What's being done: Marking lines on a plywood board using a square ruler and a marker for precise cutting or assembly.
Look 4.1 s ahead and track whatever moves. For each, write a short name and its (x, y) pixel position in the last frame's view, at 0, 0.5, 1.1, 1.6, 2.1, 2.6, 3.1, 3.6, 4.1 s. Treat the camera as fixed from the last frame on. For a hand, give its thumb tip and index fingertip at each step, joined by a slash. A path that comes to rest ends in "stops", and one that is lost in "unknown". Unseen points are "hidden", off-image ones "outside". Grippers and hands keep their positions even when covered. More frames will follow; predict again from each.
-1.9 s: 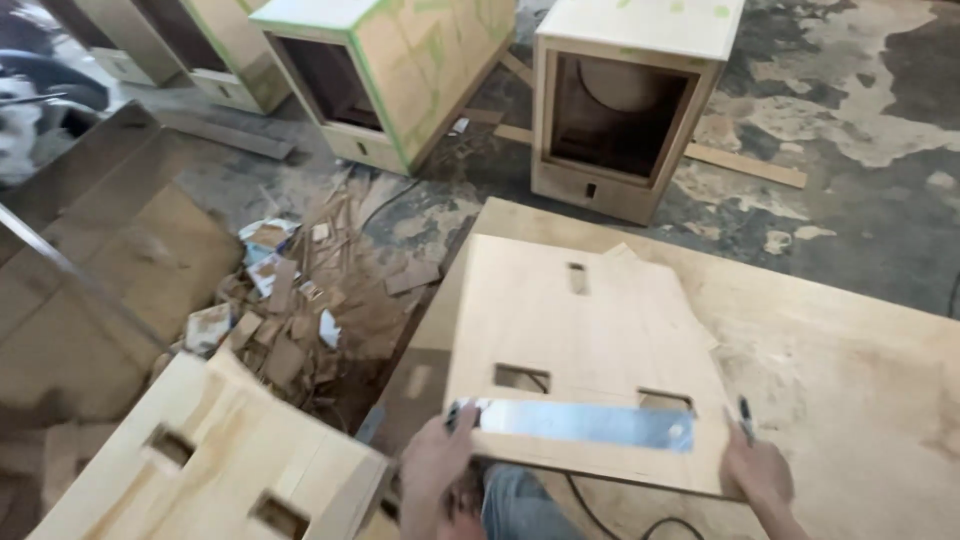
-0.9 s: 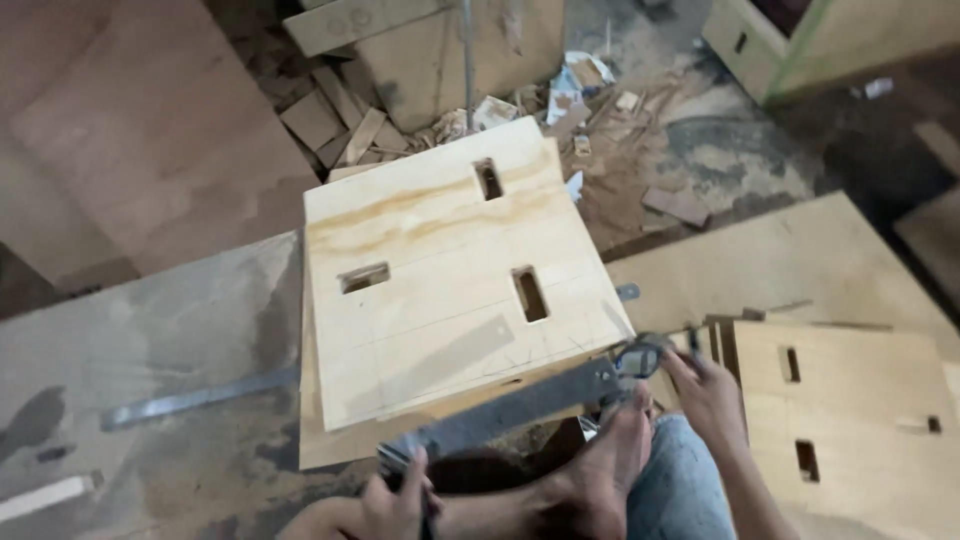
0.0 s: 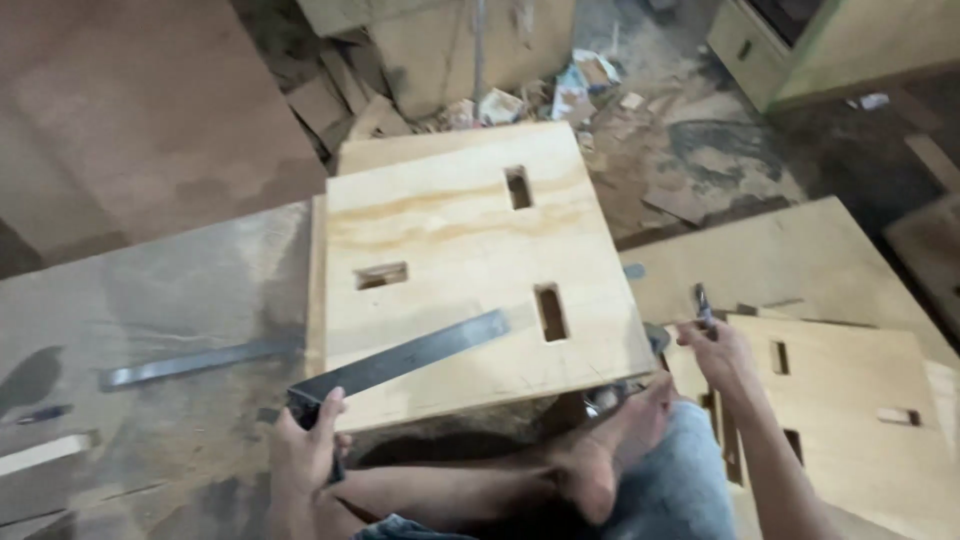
metal try square: (402, 359) (556, 384) (565, 388) (567, 388) (558, 391) (559, 392) (561, 395) (513, 316) (526, 318)
black pen: (703, 310) (706, 356) (712, 360) (765, 352) (608, 343) (609, 346) (612, 347) (772, 345) (712, 376)
left hand: (344, 396)/(333, 412) (493, 406)/(486, 429) (501, 406)/(493, 430) (502, 408)/(491, 430) (502, 408)/(492, 430) (504, 409)/(494, 431) (505, 410)/(470, 426) (509, 430)/(504, 375) (557, 426)/(558, 372)
right hand: (674, 332)/(674, 347) (660, 366)/(663, 355) (672, 367)/(671, 359) (717, 338)/(685, 347) (567, 371)/(569, 361) (567, 371)/(573, 365) (567, 369)/(571, 362) (716, 338)/(726, 341) (648, 376)/(656, 375)

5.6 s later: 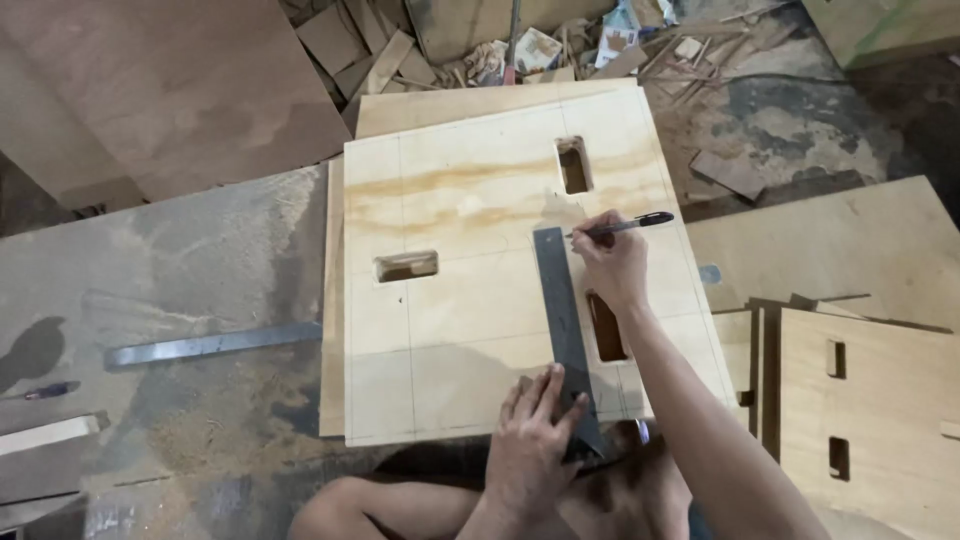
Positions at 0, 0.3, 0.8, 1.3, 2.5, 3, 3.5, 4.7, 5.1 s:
metal try square: (566, 333) (565, 331) (564, 331) (461, 368) (401, 436) (387, 433) (399, 440) (416, 437) (356, 434)
black pen: (619, 226) (616, 229) (614, 251) (759, 376) (525, 436) (523, 437) (523, 441) (520, 439) (480, 426)
left hand: (571, 458)/(583, 397) (573, 461)/(583, 397) (565, 461)/(581, 400) (440, 454)/(435, 431) (311, 440)/(307, 445) (309, 428)/(285, 395) (361, 454)/(351, 413) (397, 451)/(386, 401) (434, 444)/(434, 408)
right hand: (577, 239)/(583, 233) (577, 242)/(581, 235) (574, 256)/(576, 252) (705, 366)/(681, 373) (515, 462)/(518, 418) (512, 464)/(515, 416) (509, 469)/(513, 421) (504, 463)/(512, 421) (475, 447)/(477, 413)

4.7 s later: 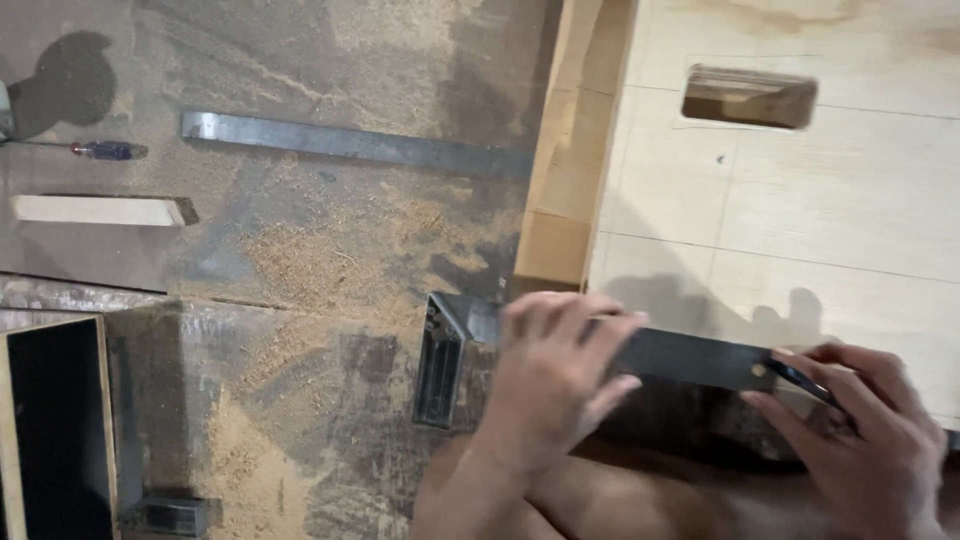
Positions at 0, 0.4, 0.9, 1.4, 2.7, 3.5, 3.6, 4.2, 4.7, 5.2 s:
metal try square: (638, 349) (556, 334) (572, 343) (574, 346) (808, 292) (796, 286) (791, 293) (803, 278) stops
black pen: (806, 386) (758, 363) (874, 435) (890, 497) outside outside outside outside outside outside
left hand: (630, 377)/(635, 310) (692, 382)/(714, 335) (725, 385)/(725, 341) (723, 385)/(724, 342) (750, 483)/(711, 418) (703, 460)/(807, 392) (701, 457)/(805, 384) (706, 455)/(816, 381) (707, 450)/(811, 377) (699, 453)/(801, 375)
right hand: (759, 405)/(794, 357) (737, 385)/(762, 346) (849, 426)/(843, 426) (809, 446)/(812, 421) outside (920, 454)/outside (944, 456)/outside outside outside outside

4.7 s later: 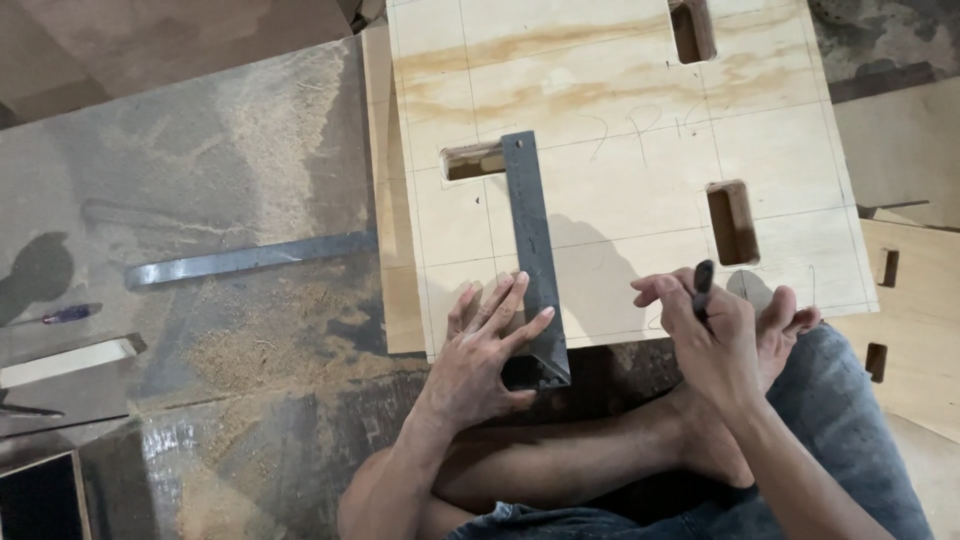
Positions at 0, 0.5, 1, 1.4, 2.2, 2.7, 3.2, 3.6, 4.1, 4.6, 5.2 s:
metal try square: (534, 249) (538, 254) (534, 248) (536, 250) (541, 114) (598, 67) (621, 58) stops
black pen: (701, 289) (629, 179) (594, 132) (590, 143) (789, 164) (846, 180) (823, 192) (835, 194) (842, 182) (843, 177) (842, 162)
left hand: (530, 392)/(555, 310) (527, 396)/(551, 311) (524, 392)/(548, 309) (524, 394)/(549, 310) (483, 108)/(469, 59) outside outside outside stops
right hand: (662, 275)/(638, 298) (575, 178)/(580, 165) (548, 138)/(551, 134) (547, 141)/(547, 134) (729, 140)/(735, 133) (792, 156)/(803, 150) (784, 182)/(785, 174) (790, 180)/(771, 181) (799, 169)/(798, 161) (802, 169)/(802, 158) (803, 155)/(815, 147)

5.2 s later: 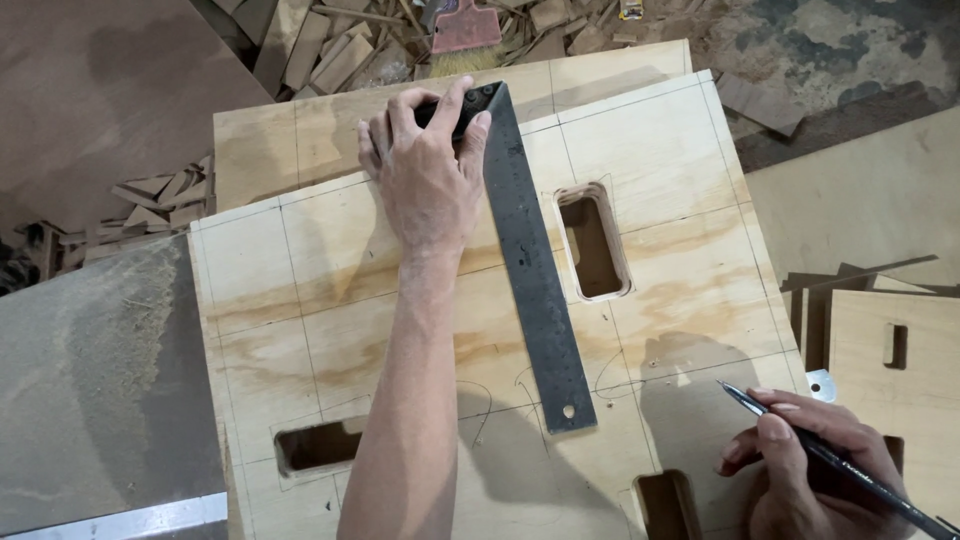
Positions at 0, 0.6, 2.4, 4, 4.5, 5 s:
metal try square: (531, 258) (532, 259) (60, 78) (362, 299) stops
black pen: (825, 455) (834, 459) (722, 144) hidden hidden hidden
left hand: (487, 114)/(466, 82) (488, 112)/(465, 80) outside (320, 171)/(274, 131) (329, 172)/(278, 128) (319, 170)/(280, 129)
right hand: (773, 429)/(787, 414) (783, 431)/(798, 414) (654, 133)/(664, 129) unknown

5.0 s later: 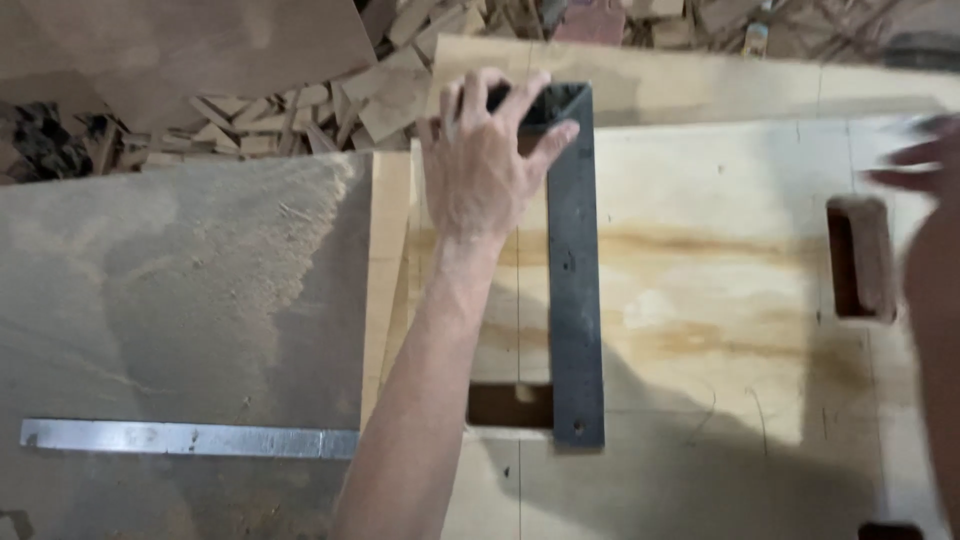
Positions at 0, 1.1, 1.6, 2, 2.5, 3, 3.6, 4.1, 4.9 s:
metal try square: (573, 266) (571, 263) (512, 247) (459, 420) (423, 538) (425, 518) outside outside outside
black pen: hidden (692, 160) outside (912, 516) outside (947, 501) (938, 446) outside outside
pale streaked plywood board with three slots: (698, 405) (698, 405) (698, 405) (644, 412) (641, 412) (694, 366) (699, 374) (795, 502) (795, 502)
left hand: (578, 124)/(539, 77) (566, 129)/(539, 81) (410, 132)/(372, 98) unknown
right hand: (954, 140)/(925, 132) (611, 160)/(619, 142) outside outside/(886, 530) outside (773, 536)/(755, 534) (937, 475)/(918, 482) outside outside

